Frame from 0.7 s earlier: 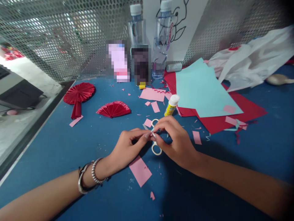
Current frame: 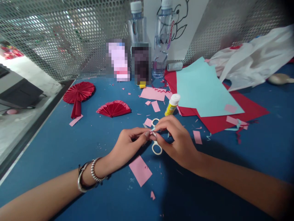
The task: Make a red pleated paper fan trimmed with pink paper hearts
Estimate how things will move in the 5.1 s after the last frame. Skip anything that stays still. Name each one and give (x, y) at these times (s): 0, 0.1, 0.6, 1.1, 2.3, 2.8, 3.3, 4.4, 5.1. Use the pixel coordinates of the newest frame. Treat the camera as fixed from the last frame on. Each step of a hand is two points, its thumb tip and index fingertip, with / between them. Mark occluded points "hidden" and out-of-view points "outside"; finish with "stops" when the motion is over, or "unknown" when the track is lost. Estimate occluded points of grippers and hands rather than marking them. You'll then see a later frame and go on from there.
left hand: (150, 133)/(156, 131) (150, 132)/(155, 131) (150, 131)/(156, 131) (151, 133)/(156, 130) (151, 132)/(155, 132) (152, 132)/(156, 132) (152, 136)/(156, 135) (149, 134)/(155, 124) (149, 135)/(155, 124)
right hand: (157, 133)/(156, 133) (158, 134)/(157, 134) (157, 132)/(156, 131) (157, 131)/(154, 129) (162, 138)/(151, 133) (164, 130)/(158, 126) (163, 130)/(158, 128) (154, 132)/(155, 131) (155, 132)/(155, 132)

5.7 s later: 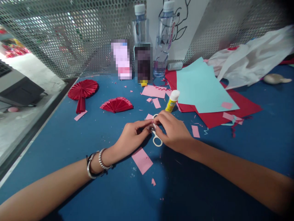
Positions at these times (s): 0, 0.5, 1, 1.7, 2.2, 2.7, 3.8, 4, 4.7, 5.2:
left hand: (151, 127)/(156, 119) (151, 129)/(155, 122) (150, 129)/(155, 124) (151, 129)/(156, 125) (150, 129)/(154, 125) (150, 129)/(154, 125) (150, 130)/(154, 125) (153, 132)/(154, 126) (151, 129)/(154, 131) (150, 123)/(153, 128)

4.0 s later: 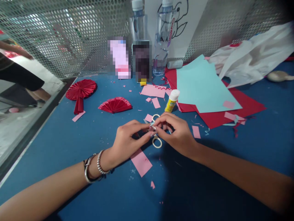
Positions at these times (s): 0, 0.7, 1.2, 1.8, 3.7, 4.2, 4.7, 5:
small light blue paper cutout: hidden (152, 126) (154, 125) (154, 124) hidden hidden hidden (170, 125)
left hand: (152, 133)/(153, 127) (150, 130)/(153, 132) (149, 124)/(152, 129) (148, 122)/(151, 127) (143, 115)/(148, 121) (144, 114)/(148, 120) (144, 116)/(147, 124) (144, 117)/(145, 126)

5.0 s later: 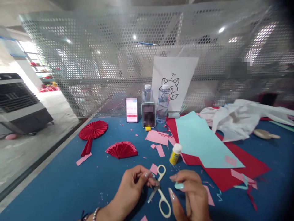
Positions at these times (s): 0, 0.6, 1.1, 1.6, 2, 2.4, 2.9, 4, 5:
yellow glue stick: (175, 154) (175, 154) (175, 154) (175, 154) (175, 154) (175, 154) (175, 154) (162, 178) (162, 178)
small light blue paper cutout: (179, 185) (148, 169) (150, 163) (154, 165) (153, 167) (152, 167) (152, 164) (152, 161) (151, 163)
left hand: (152, 170)/(153, 180) (148, 163)/(154, 171) (150, 165)/(155, 165) (150, 167)/(154, 165) (151, 168)/(153, 164) (150, 168)/(153, 164) (151, 167)/(155, 166) (146, 179)/(154, 166) (148, 176)/(153, 169)
right hand: (177, 191)/(180, 188) (160, 188)/(150, 170) (160, 186)/(150, 166) (164, 185)/(156, 168) (164, 186)/(152, 171) (165, 188)/(152, 170) (173, 171)/(178, 158) (158, 182)/(153, 168) (157, 181)/(153, 172)

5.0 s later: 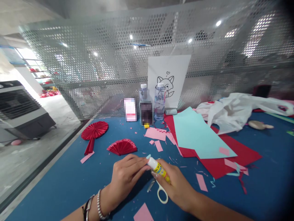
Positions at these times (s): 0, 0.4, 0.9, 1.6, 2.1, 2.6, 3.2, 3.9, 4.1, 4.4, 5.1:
left hand: (146, 169)/(150, 161) (146, 161)/(149, 160) (144, 158)/(147, 157) (144, 165)/(150, 158) (146, 169)/(153, 156) (144, 169)/(153, 156) (146, 163)/(152, 158) (146, 163)/(151, 158) (146, 162)/(150, 160) (146, 159)/(150, 157) (145, 157)/(147, 157)

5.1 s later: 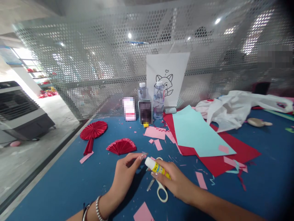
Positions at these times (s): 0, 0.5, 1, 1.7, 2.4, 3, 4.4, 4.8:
yellow glue stick: (157, 168) (158, 166) (158, 167) (159, 167) (157, 167) (156, 168) (168, 158) (168, 158)
small pink paper heart: (144, 156) hidden hidden (148, 157) (146, 158) (145, 156) (153, 171) (153, 170)
left hand: (144, 157)/(147, 156) (150, 166)/(150, 158) (150, 166)/(149, 163) (146, 160)/(149, 157) (144, 155)/(147, 157) (143, 154)/(145, 157) (151, 168)/(156, 174) (151, 171)/(159, 168)
right hand: (153, 173)/(149, 163) (153, 170)/(150, 165) (154, 171)/(150, 163) (152, 171)/(149, 167) (151, 171)/(148, 168) (151, 172)/(147, 166) (155, 170)/(159, 162) (158, 168)/(163, 168)

